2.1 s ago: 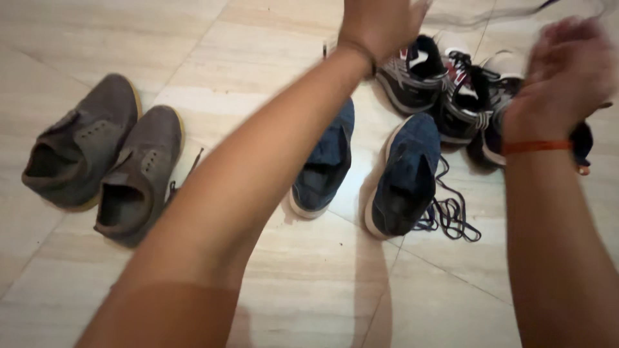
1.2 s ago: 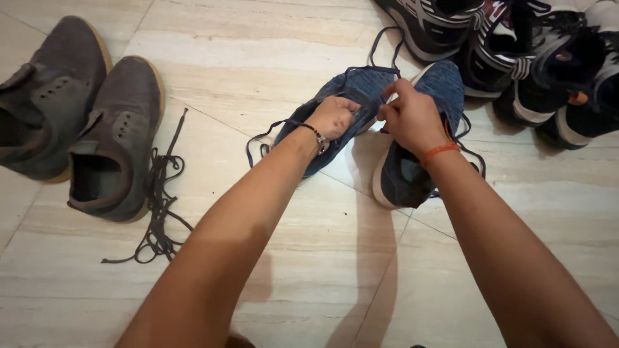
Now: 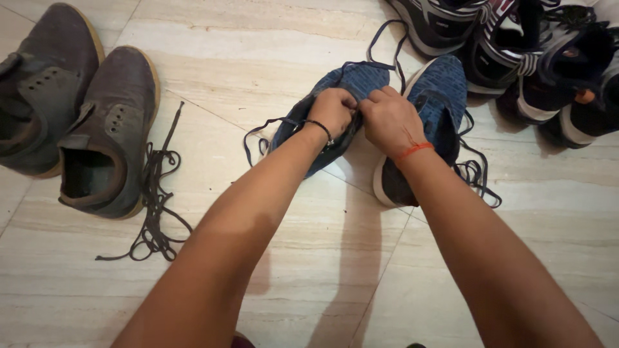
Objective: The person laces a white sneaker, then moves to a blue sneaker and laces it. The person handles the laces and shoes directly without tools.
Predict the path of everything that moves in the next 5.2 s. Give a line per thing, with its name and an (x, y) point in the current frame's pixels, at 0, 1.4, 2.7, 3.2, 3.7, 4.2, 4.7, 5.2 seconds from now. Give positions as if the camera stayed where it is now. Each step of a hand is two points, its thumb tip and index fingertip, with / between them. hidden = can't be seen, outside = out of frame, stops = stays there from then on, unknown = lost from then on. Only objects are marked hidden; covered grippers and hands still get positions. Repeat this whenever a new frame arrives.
blue knit sneaker: (329, 118) (363, 119) (357, 129) (363, 126) (366, 121) (400, 149) (429, 156) (433, 162)
navy shoelace: (379, 60) (395, 92) (382, 103) (390, 97) (405, 76) (295, 140) (331, 137) (353, 133)
blue knit sneaker: (426, 130) (426, 130) (426, 130) (426, 130) (426, 130) (516, 151) (537, 168) (524, 190)
left hand: (351, 112)/(353, 107) (371, 82)/(376, 81) (368, 116)/(370, 114) (369, 119)/(379, 121) (369, 133)/(369, 132) (409, 161)/(409, 163) (434, 157)/(432, 161) (438, 163)/(438, 166)
right hand: (371, 116)/(365, 114) (389, 107)/(396, 112) (405, 97)/(395, 104) (396, 83)/(395, 88) (415, 69)/(420, 56) (456, 108)/(476, 94) (490, 134)/(488, 138) (488, 90)/(483, 84)

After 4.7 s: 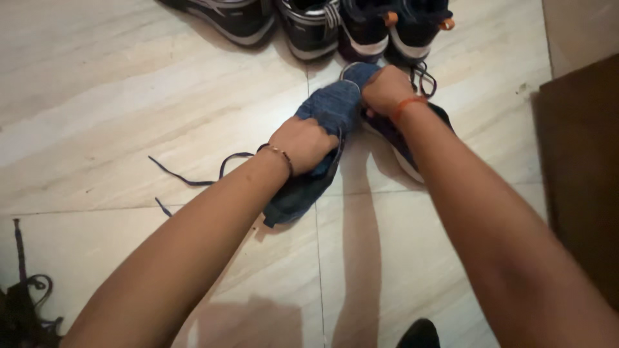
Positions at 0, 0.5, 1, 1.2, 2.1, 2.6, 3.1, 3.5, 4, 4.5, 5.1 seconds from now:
blue knit sneaker: (314, 150) (320, 155) (306, 164) (310, 133) (314, 171) (314, 171) (312, 152) stops
navy shoelace: (222, 169) (233, 160) (283, 115) (328, 185) (268, 194) (279, 178) (277, 158) (292, 114) (348, 109) (320, 111) (300, 97)
blue knit sneaker: (406, 121) (412, 134) stops
left hand: (322, 146)/(325, 149) (327, 151)/(330, 152) (315, 166)/(321, 163) (301, 259)/(306, 256) (294, 115)/(295, 110) (294, 98)/(292, 106) (288, 157)/(271, 162) (260, 79)/(259, 102) (403, 185)/(393, 172) (257, 29)/(264, 45) (82, 10)/(133, 33)
right hand: (366, 95)/(368, 98) (336, 59)/(330, 55) (337, 146)/(347, 152) (347, 126)/(350, 127) (350, 144)/(346, 68) (391, 97)/(387, 98) (360, 134)/(337, 100) (406, 96)/(405, 99) outside/(364, 0) (370, 92)/(374, 85) (446, 83)/(456, 93)

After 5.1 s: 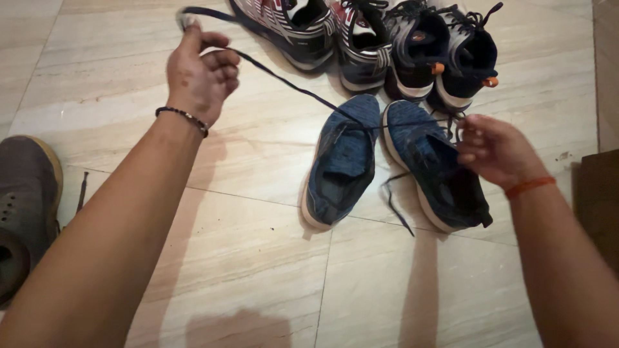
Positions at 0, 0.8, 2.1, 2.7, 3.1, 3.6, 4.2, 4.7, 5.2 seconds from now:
navy shoelace: (339, 111) (387, 81) (355, 123) (342, 131) (354, 130) (354, 143) (300, 157) (360, 113) (308, 155)
left hand: (196, 25)/(224, 45) (388, 38)/(388, 58) (325, 112)/(331, 96) (296, 114)/(298, 115) (324, 127)/(312, 135) (285, 141)/(281, 141) (378, 129)/(387, 92) (366, 95)/(358, 89) (348, 129)/(350, 141)
right hand: (469, 119)/(477, 129) (397, 95)/(386, 92) (388, 136)/(386, 136) (391, 151)/(393, 151) (420, 114)/(425, 128) (456, 150)/(470, 156) (432, 106)/(424, 106) (401, 136)/(391, 142) (323, 196)/(324, 199)

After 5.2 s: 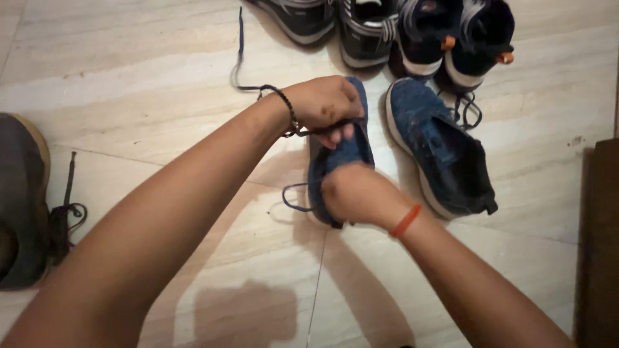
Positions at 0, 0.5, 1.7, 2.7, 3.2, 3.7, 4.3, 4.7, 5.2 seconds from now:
navy shoelace: (309, 135) (364, 114) (390, 154) (351, 119) (361, 137) (362, 136) (376, 158) (383, 168) (380, 178)
left hand: (353, 108)/(354, 121) (339, 127)/(322, 109) (427, 192)/(424, 188) (311, 48)/(318, 51) (372, 66)/(388, 6) (339, 69)/(349, 54) (341, 83)/(340, 76) (328, 104)/(332, 103) (337, 107)/(336, 107)
right hand: (324, 180)/(325, 183) (399, 108)/(391, 116) outside (581, 31)/(577, 26) (390, 55)/(391, 50) (385, 82)/(379, 76) (352, 82)/(352, 75) (361, 114)/(358, 105) (347, 115)/(344, 108)

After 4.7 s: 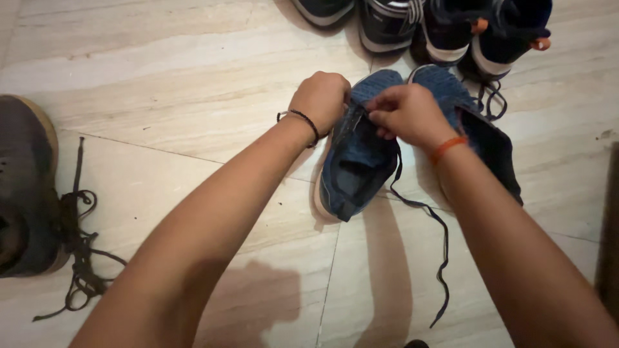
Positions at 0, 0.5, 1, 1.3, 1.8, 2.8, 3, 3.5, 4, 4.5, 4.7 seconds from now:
blue knit sneaker: (359, 145) (356, 145) (351, 141) (352, 140) (354, 143) (353, 139) (351, 145) (331, 135) (330, 141) (324, 141) (325, 140)
navy shoelace: (395, 169) (392, 180) (387, 174) (385, 174) (390, 166) (388, 174) (390, 175) (373, 135) (370, 192) (362, 152) (363, 129)
left hand: (340, 102)/(344, 101) (349, 105)/(348, 104) (345, 107)/(348, 106) (347, 113)/(349, 109) (339, 107)/(344, 104) (351, 102)/(345, 105) (352, 116)/(347, 95) (310, 116)/(304, 114) (319, 117)/(313, 117) (318, 116)/(313, 116) (308, 116)/(302, 117)
right hand: (374, 113)/(372, 104) (360, 114)/(357, 106) (357, 115)/(360, 99) (358, 114)/(361, 95) (395, 104)/(389, 102) (357, 114)/(357, 107) (359, 117)/(359, 111) (500, 127)/(501, 114) (353, 102)/(347, 96) (359, 119)/(360, 105) (416, 94)/(414, 94)

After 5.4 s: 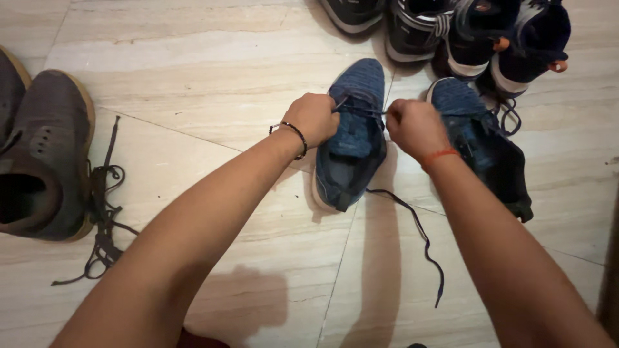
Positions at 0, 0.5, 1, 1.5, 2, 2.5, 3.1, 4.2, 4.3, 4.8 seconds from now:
blue knit sneaker: (351, 133) (348, 133) (346, 135) (346, 135) (321, 144) (318, 143) (314, 140) (314, 140) (314, 140) (313, 127)
navy shoelace: (381, 126) (380, 128) (385, 130) (395, 178) (394, 93) (382, 100) (387, 127) (375, 118) (362, 122) (358, 109)
left hand: (334, 117)/(329, 118) (330, 114)/(321, 119) (379, 126)/(367, 114) (374, 159)/(384, 152) (298, 126)/(299, 124) (295, 127)/(290, 124) (339, 90)/(341, 42) (351, 22)/(346, 18) (338, 68)/(335, 63) (306, 76)/(309, 74)
right hand: (393, 118)/(395, 112) (400, 139)/(400, 148) (440, 89)/(426, 117) (385, 115)/(380, 117) (614, 59)/(600, 84) outside/(606, 67) (484, 32)/(488, 18) (387, 103)/(381, 108) (382, 88)/(375, 93) (475, 42)/(476, 40)

